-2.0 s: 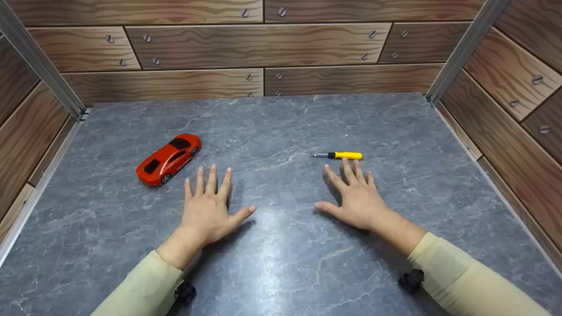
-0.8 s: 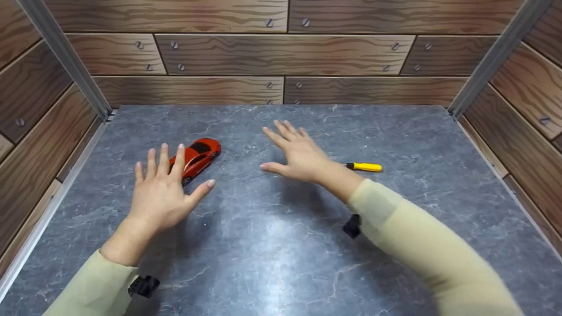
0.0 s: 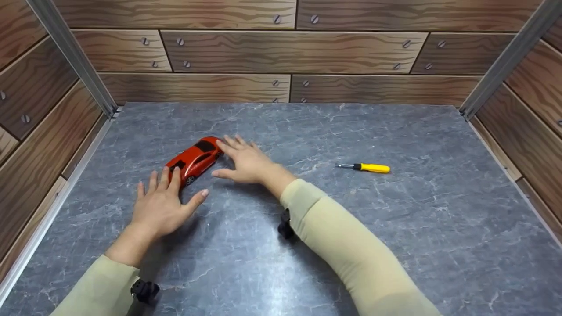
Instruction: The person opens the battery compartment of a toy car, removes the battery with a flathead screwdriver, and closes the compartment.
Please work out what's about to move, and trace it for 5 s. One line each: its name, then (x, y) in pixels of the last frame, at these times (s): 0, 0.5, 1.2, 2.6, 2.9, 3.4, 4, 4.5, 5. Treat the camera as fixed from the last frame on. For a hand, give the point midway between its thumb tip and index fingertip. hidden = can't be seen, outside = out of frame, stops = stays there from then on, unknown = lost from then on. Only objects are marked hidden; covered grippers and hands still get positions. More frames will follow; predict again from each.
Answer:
red toy car: (194, 160) (194, 161) (218, 164) (273, 174) (280, 177) (289, 184) (297, 192) (299, 200) (300, 200)
left hand: (203, 182) (203, 183) (222, 183) (270, 196) (275, 200) unknown
right hand: (226, 161) (222, 163) (244, 167) (298, 186) unknown

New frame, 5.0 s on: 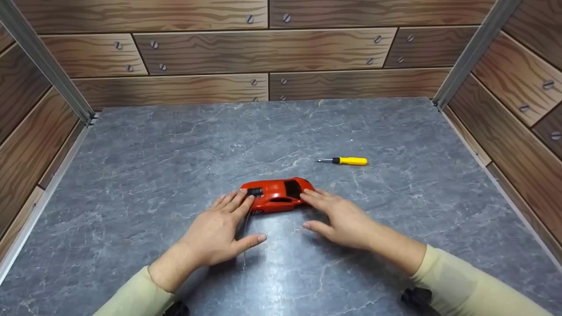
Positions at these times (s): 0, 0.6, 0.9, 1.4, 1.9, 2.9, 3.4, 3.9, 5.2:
left hand: (267, 217) (256, 197) (253, 190) (259, 199) (261, 201) (261, 202) (259, 200) (259, 197) (259, 187)
right hand: (310, 211) (317, 189) (314, 189) (314, 194) (313, 196) (313, 196) (313, 195) (314, 193) (320, 189)

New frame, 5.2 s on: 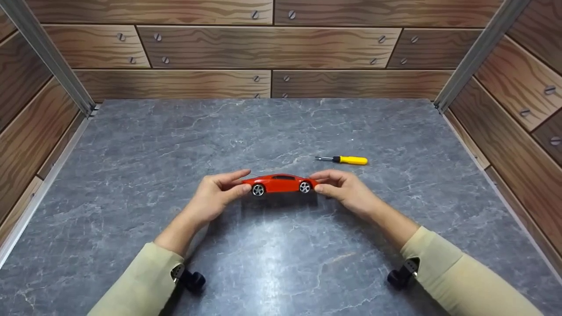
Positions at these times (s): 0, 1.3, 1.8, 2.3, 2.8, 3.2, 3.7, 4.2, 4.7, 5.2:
left hand: (259, 183) (260, 173) (263, 176) (264, 182) (265, 184) (265, 185) (264, 186) (255, 183) (265, 197) (266, 206)
right hand: (319, 187) (322, 179) (322, 180) (322, 183) (322, 184) (322, 184) (321, 185) (331, 183) (323, 196) (318, 205)

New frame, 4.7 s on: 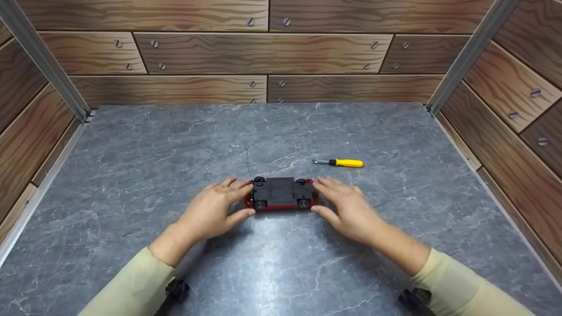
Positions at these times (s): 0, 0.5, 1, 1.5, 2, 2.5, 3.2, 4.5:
left hand: (263, 201) (263, 209) (264, 217) (273, 229) (282, 238) (291, 246) (299, 250) (280, 190)
right hand: (320, 199) (316, 208) (315, 199) (311, 188) (304, 180) (297, 176) (293, 176) (300, 183)

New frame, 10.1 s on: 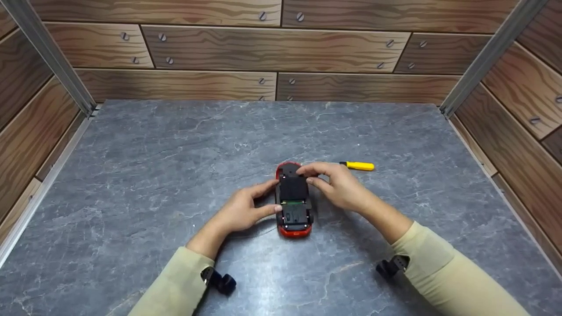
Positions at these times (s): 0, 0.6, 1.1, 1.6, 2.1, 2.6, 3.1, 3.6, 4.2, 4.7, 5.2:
black battery cover: (294, 188) (308, 177) (327, 177) (334, 184) (336, 188) stops
right hand: (310, 181) (327, 177) (345, 179) (351, 186) (353, 191) (352, 192) (352, 194) (350, 194) (349, 196) (353, 192) (367, 166)

